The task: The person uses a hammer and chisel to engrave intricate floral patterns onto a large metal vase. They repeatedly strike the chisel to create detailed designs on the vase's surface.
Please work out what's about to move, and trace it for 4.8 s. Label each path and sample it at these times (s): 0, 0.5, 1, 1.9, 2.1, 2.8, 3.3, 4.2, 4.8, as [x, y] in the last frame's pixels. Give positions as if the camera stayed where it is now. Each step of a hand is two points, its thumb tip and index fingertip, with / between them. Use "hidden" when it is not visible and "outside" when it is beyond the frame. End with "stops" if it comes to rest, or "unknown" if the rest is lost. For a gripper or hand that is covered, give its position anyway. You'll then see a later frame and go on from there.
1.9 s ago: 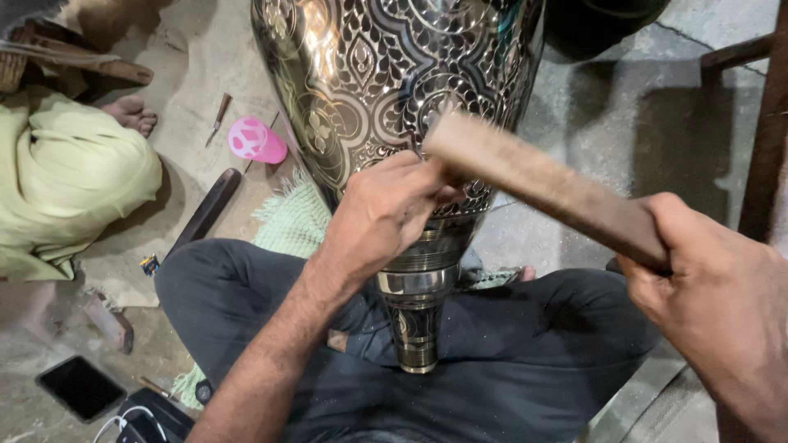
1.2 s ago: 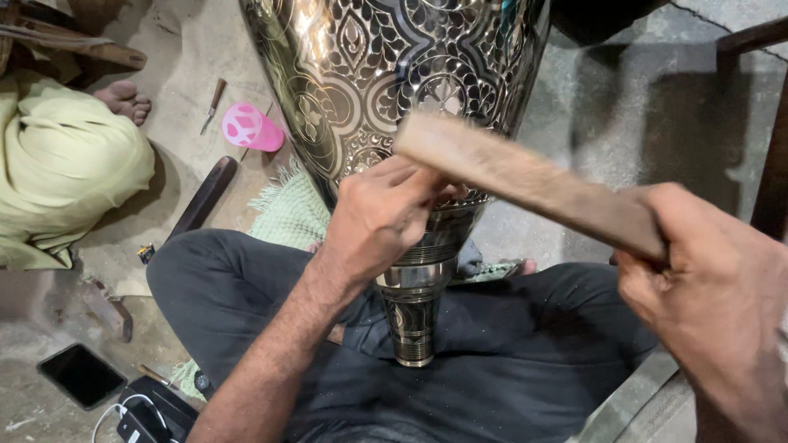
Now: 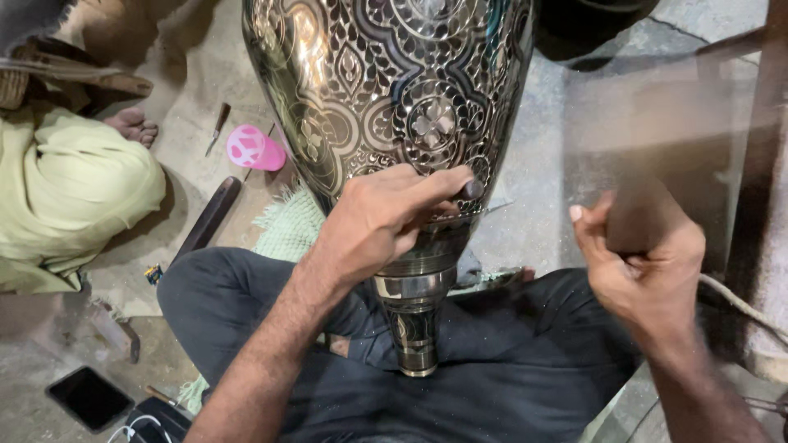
wooden mallet stick: [640, 172] [524, 206] [530, 211] [627, 179] [639, 192] [531, 181] [641, 157] [643, 175] [556, 187]
dark metal chisel: [469, 191] hidden hidden [472, 194] [477, 197] [478, 180] [486, 182] [491, 182] [486, 174]
left hand: [441, 212]/[455, 178] [420, 218]/[459, 186] [415, 202]/[460, 184] [436, 208]/[471, 177] [433, 204]/[469, 179] [444, 191]/[475, 158] [441, 192]/[480, 160] [448, 195]/[484, 166] [464, 194]/[479, 161]
right hand: [580, 217]/[596, 217] [602, 226]/[598, 212] [597, 253]/[599, 223] [578, 242]/[597, 239] [585, 238]/[601, 233] [582, 242]/[593, 220] [585, 230]/[604, 224] [606, 232]/[623, 222] [614, 247]/[622, 217]

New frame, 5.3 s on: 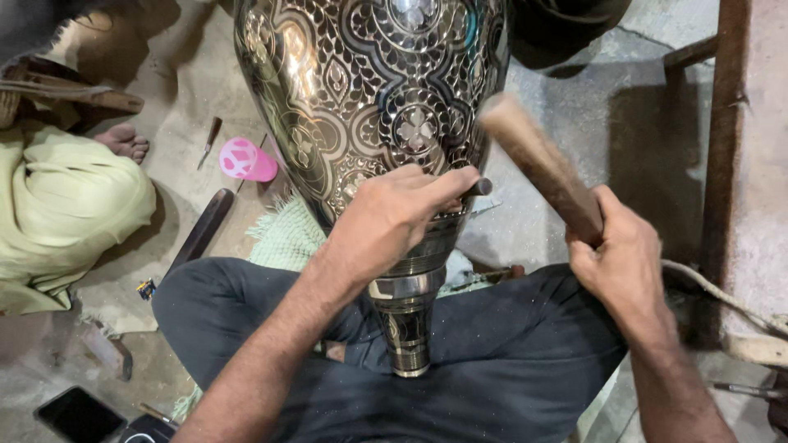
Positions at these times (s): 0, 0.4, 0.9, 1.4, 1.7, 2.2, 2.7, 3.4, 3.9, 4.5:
wooden mallet stick: [544, 170] [614, 159] [592, 171] [519, 197] [646, 161] [526, 177] [529, 210] [528, 222] [591, 216] [566, 219]
dark metal chisel: [477, 188] [469, 188] [469, 195] [471, 197] [472, 198] [473, 186] [429, 140] [481, 200] [483, 209] [486, 211]
left hand: [432, 199]/[464, 174] [433, 208]/[462, 172] [435, 217]/[456, 185] [431, 206]/[470, 182] [431, 218]/[458, 189] [445, 209]/[462, 180] [432, 178]/[435, 133] [463, 213]/[486, 187] [456, 216]/[482, 196] [455, 222]/[484, 197]
right hand: [575, 231]/[582, 210] [576, 226]/[593, 224] [573, 224]/[591, 211] [585, 230]/[583, 212] [574, 222]/[593, 223] [587, 228]/[594, 209] [535, 293]/[557, 238] [529, 296]/[557, 254] [545, 292]/[574, 260] [531, 298]/[550, 274]

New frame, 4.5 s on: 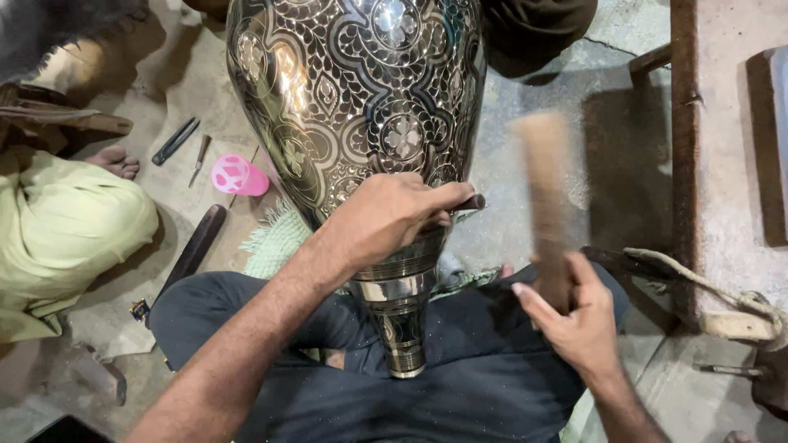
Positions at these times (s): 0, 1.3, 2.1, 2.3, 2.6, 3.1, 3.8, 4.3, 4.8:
wooden mallet stick: [548, 209] [516, 226] [505, 212] [508, 190] [601, 153] [493, 198] [510, 194] [483, 198] [492, 202]
dark metal chisel: [470, 203] [470, 208] [434, 180] [437, 193] [442, 187] [433, 198] [437, 202] [432, 206] [440, 205]
left hand: [442, 215]/[468, 190] [438, 208]/[469, 201] [429, 205]/[434, 168] [416, 211]/[435, 176] [410, 215]/[436, 171] [408, 218]/[435, 180] [416, 226]/[431, 189] [409, 219]/[429, 184] [411, 221]/[438, 184]
right hand: [521, 286]/[537, 262] [516, 294]/[533, 273] [531, 279]/[545, 249] [537, 261]/[553, 239] [544, 245]/[569, 226] [549, 257]/[566, 241] [535, 259]/[551, 232] [551, 247]/[551, 227] [545, 246]/[540, 206]

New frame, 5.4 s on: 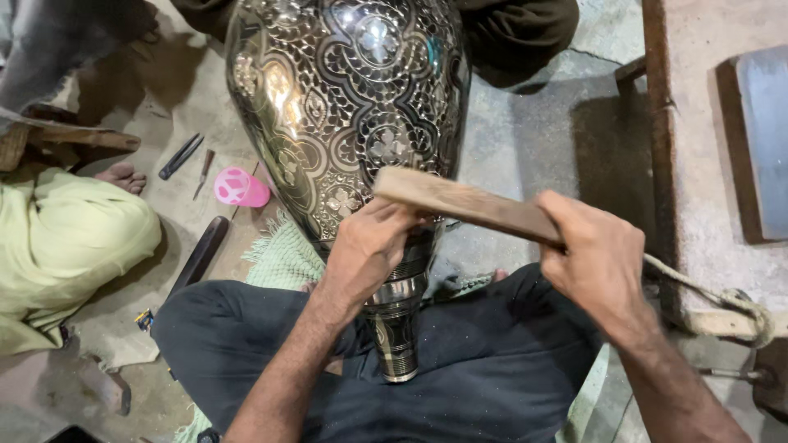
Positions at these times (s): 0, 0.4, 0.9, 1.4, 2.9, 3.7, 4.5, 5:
wooden mallet stick: [470, 206] [479, 199] [621, 216] [564, 153] [317, 170] [339, 129] [505, 93] [510, 118]
dark metal chisel: [364, 189] [317, 176] [253, 158] [308, 172] [334, 215] [287, 178] [273, 190] [294, 178]
left hand: [405, 219]/[425, 205] [409, 217]/[425, 202] [281, 169]/[262, 142] [334, 171]/[321, 148] [343, 193]/[348, 197] [304, 174]/[287, 159] [270, 188]/[272, 179] [315, 181]/[293, 158]
right hand: [543, 230]/[537, 207] [548, 238]/[544, 217] [568, 278]/[594, 258] [564, 240]/[581, 211] [426, 121]/[418, 118] [459, 112]/[446, 91] [558, 131]/[563, 115] [571, 173]/[577, 139]

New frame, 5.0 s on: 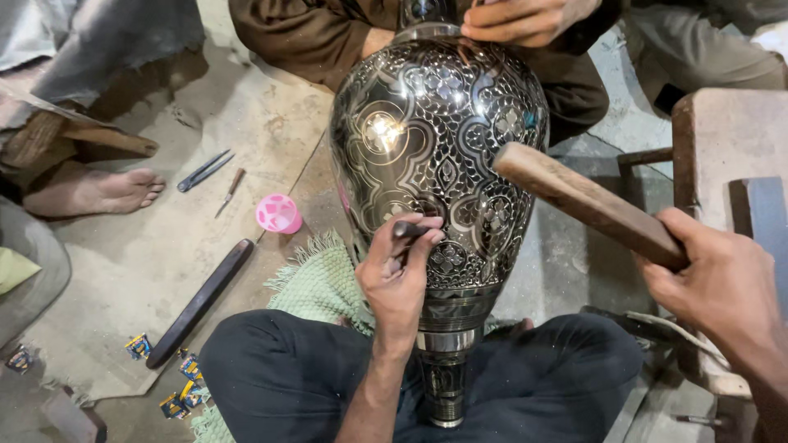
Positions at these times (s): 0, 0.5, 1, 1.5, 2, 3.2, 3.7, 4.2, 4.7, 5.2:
wooden mallet stick: [591, 206] [557, 203] [559, 204] [545, 220] [600, 192] [554, 214] [651, 243] [639, 275] [572, 227] [653, 166]
dark metal chisel: [412, 230] [438, 202] [487, 207] [491, 209] [494, 210] hidden [346, 133] [474, 188] [499, 204] [500, 199]
left hand: [431, 235]/[417, 212] [456, 210]/[455, 183] [472, 222]/[499, 195] [472, 224]/[498, 203] [471, 223]/[498, 198] [470, 219]/[505, 192] [376, 153]/[363, 126] [474, 208]/[485, 174] [490, 214]/[512, 183] [486, 213]/[509, 183]
right hand: [644, 262]/[650, 236] [625, 245]/[630, 221] [622, 247]/[629, 233] [623, 253]/[620, 229] [620, 249]/[623, 235] [626, 254]/[626, 235] [623, 301]/[636, 288] [602, 345]/[611, 330] [614, 283]/[628, 270] [627, 233]/[638, 226]

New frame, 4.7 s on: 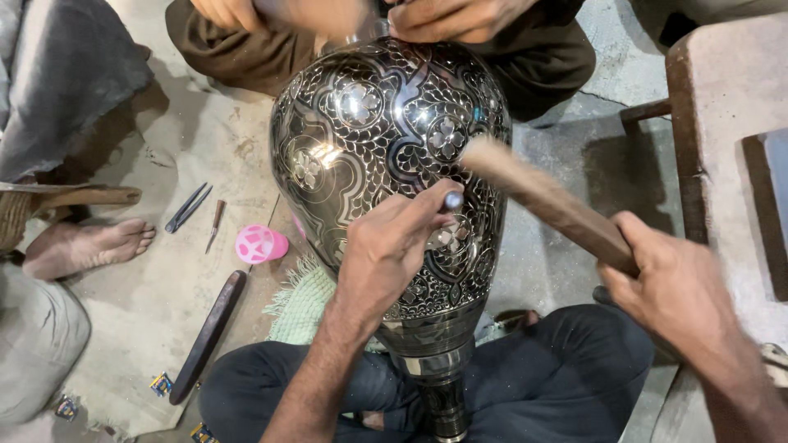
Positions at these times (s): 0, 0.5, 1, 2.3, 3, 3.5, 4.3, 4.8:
wooden mallet stick: [550, 206] [612, 136] [508, 188] [583, 168] hidden hidden [659, 259] [659, 267]
dark metal chisel: [449, 202] [450, 196] hidden [375, 170] [287, 433] outside hidden hidden
dark metal chisel with yellow band: hidden hidden hidden hidden hidden outside [279, 304] [337, 256]
left hand: [440, 216]/[452, 181] [436, 214]/[449, 181] [438, 220]/[452, 188] [397, 193]/[393, 161] [288, 439]/[274, 424] outside [274, 319]/[275, 281] [350, 266]/[341, 231]
right hand: [602, 263]/[617, 247] [590, 218]/[603, 208] [599, 216]/[597, 197] [629, 221]/[642, 204] [604, 294]/[617, 295] unknown

